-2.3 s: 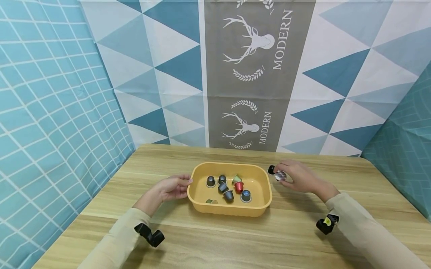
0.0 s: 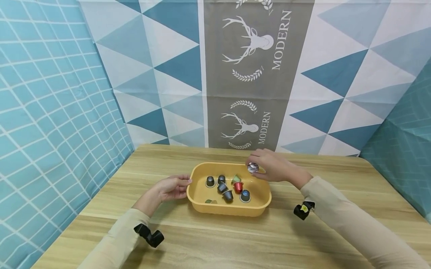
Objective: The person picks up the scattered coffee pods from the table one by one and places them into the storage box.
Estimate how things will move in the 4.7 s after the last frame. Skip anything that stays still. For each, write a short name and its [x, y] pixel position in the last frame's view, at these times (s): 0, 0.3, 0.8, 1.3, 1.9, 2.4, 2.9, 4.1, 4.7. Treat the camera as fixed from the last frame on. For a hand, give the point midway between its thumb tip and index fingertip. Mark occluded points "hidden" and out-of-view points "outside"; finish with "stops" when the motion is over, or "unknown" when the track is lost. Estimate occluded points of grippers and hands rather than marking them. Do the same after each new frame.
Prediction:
silver foil-topped coffee pod: [253, 167] [245, 168] [237, 170] [232, 177] [232, 184] stops
right hand: [246, 172] [239, 172] [231, 175] [226, 180] [228, 189] [227, 189] [232, 176] [252, 162] [261, 163]

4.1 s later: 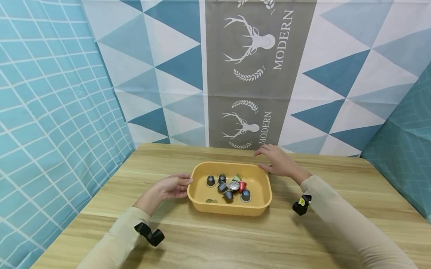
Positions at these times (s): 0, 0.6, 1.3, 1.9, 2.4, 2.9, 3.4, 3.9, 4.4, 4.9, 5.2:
black coffee pod: [272, 169] [272, 169] [272, 169] [272, 169] [273, 170] [274, 168] [273, 167] [272, 166] [270, 164] [264, 163] [259, 162]
right hand: [253, 161] [261, 163] [266, 169] [266, 171] [267, 173] [268, 171] [267, 169] [266, 169] [264, 167] [258, 166] [252, 165]

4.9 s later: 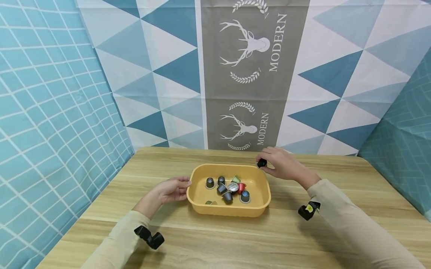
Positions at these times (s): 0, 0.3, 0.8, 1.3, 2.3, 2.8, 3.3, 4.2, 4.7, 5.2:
black coffee pod: [261, 163] [256, 162] [248, 160] [237, 157] [222, 169] [215, 174] [212, 183] [212, 192] stops
right hand: [256, 166] [250, 166] [242, 164] [230, 161] [216, 173] [209, 179] [207, 188] [206, 196] [209, 191] [237, 176]

